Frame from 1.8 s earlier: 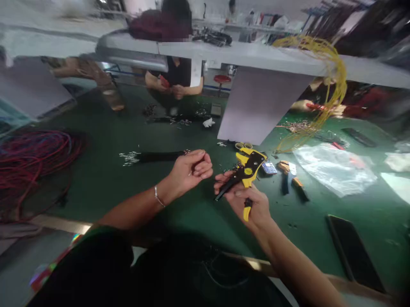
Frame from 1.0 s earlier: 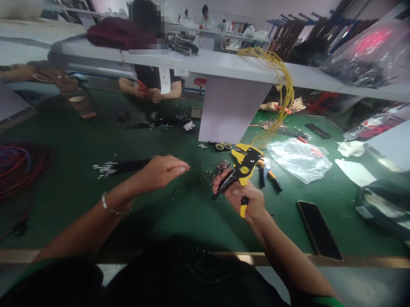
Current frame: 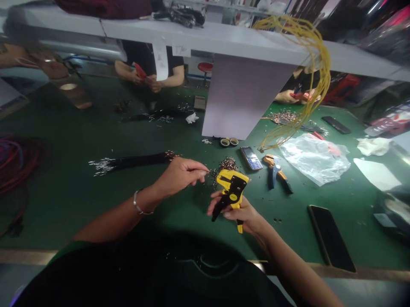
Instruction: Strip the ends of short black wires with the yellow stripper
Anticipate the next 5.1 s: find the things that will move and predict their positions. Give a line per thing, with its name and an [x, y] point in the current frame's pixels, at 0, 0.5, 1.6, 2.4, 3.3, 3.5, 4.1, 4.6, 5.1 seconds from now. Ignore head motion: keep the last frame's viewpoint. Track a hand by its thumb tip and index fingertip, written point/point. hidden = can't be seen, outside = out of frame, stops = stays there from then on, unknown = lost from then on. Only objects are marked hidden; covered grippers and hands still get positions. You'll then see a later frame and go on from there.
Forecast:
left hand: [206, 173]/[210, 174] [209, 176]/[211, 177] [210, 180]/[213, 177] [210, 181]/[213, 179] [210, 181]/[213, 180] [210, 180]/[212, 179] [208, 179]/[211, 178] [206, 177]/[208, 180] [203, 176]/[206, 179]
right hand: [225, 216]/[214, 196] [223, 213]/[212, 196] [223, 212]/[213, 196] [222, 212]/[215, 203] [221, 211]/[219, 209] [220, 211]/[221, 211] [218, 211]/[221, 213] [214, 207]/[219, 210] [214, 207]/[218, 208]

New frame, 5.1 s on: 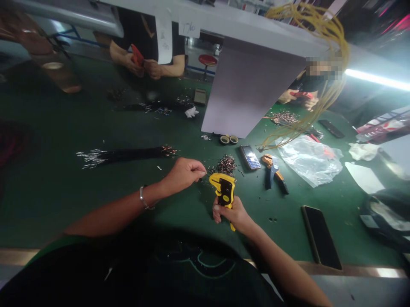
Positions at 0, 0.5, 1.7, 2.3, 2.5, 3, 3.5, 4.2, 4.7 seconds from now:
yellow and black wire stripper: [225, 193] [225, 190] [232, 190] [234, 190] [233, 191] [234, 192] [235, 194] [227, 194] [224, 193]
short black wire: [208, 173] [206, 171] [213, 171] [215, 174] [215, 175] [215, 176] [217, 178] [212, 175] [210, 172]
left hand: [203, 174]/[205, 177] [202, 172]/[203, 175] [208, 171]/[212, 173] [210, 176]/[214, 177] [210, 177]/[215, 177] [210, 177]/[215, 178] [210, 176]/[214, 178] [207, 173]/[212, 176] [207, 171]/[210, 174]
right hand: [213, 206]/[216, 207] [213, 205]/[217, 205] [225, 214]/[219, 206] [226, 215]/[220, 208] [224, 214]/[221, 209] [224, 214]/[222, 211] [223, 213]/[222, 212] [214, 209]/[217, 209] [212, 208]/[216, 209]

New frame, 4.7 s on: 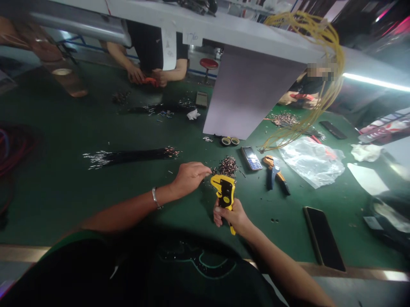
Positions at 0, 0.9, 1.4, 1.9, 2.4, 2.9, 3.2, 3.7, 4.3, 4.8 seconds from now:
yellow and black wire stripper: [226, 194] [231, 194] stops
short black wire: [212, 172] [213, 177] [216, 179] stops
left hand: [209, 172]/[213, 175] [210, 178]/[209, 186] [212, 179]/[215, 183] [211, 176]/[214, 180] [212, 177]/[215, 181] [213, 178]/[216, 183] [212, 178]/[216, 183] [212, 178]/[215, 183] stops
right hand: [214, 208]/[218, 209] [221, 212]/[223, 212] [227, 214]/[222, 208] [227, 213]/[221, 208] [227, 213]/[221, 208] [227, 214]/[221, 208] [227, 215]/[221, 209] [226, 213]/[223, 210] stops

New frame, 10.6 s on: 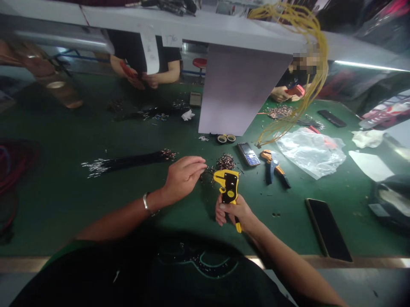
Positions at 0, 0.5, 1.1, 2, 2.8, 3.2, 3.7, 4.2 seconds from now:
yellow and black wire stripper: [229, 188] [230, 188] [218, 197] [217, 193] [218, 194] [217, 192] [251, 179] [232, 182]
short black wire: [207, 166] [210, 162] [203, 166] [200, 167] [201, 166] [198, 165] [184, 149] [192, 156]
left hand: [203, 170]/[208, 170] [203, 160]/[208, 159] [200, 167]/[202, 167] [198, 167]/[199, 168] [199, 168]/[200, 168] [197, 168]/[199, 166] [187, 155]/[186, 153] [191, 158]/[192, 157]
right hand: [219, 206]/[222, 205] [220, 207]/[222, 207] [213, 219]/[217, 221] [212, 217]/[212, 212] [212, 219]/[212, 212] [214, 218]/[214, 211] [234, 199]/[235, 193] [225, 203]/[221, 196]

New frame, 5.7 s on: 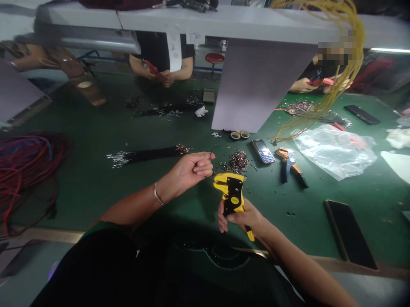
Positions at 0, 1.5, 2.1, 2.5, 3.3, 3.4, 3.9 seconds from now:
yellow and black wire stripper: [233, 194] [233, 204] [236, 207] [239, 209] [243, 209] [244, 209] [246, 211]
short black wire: [213, 157] [216, 163] [216, 167] [217, 169] [218, 170] stops
left hand: [211, 159]/[212, 157] [214, 167]/[217, 165] [216, 168]/[217, 170] [217, 170]/[217, 170] [218, 171]/[217, 171] [219, 172]/[217, 172] [219, 173]/[218, 175]
right hand: [229, 220]/[223, 215] [222, 224]/[226, 221] [230, 230]/[231, 227] [233, 233]/[232, 229] [237, 235]/[237, 231] [237, 236]/[237, 232] [242, 239]/[241, 233]

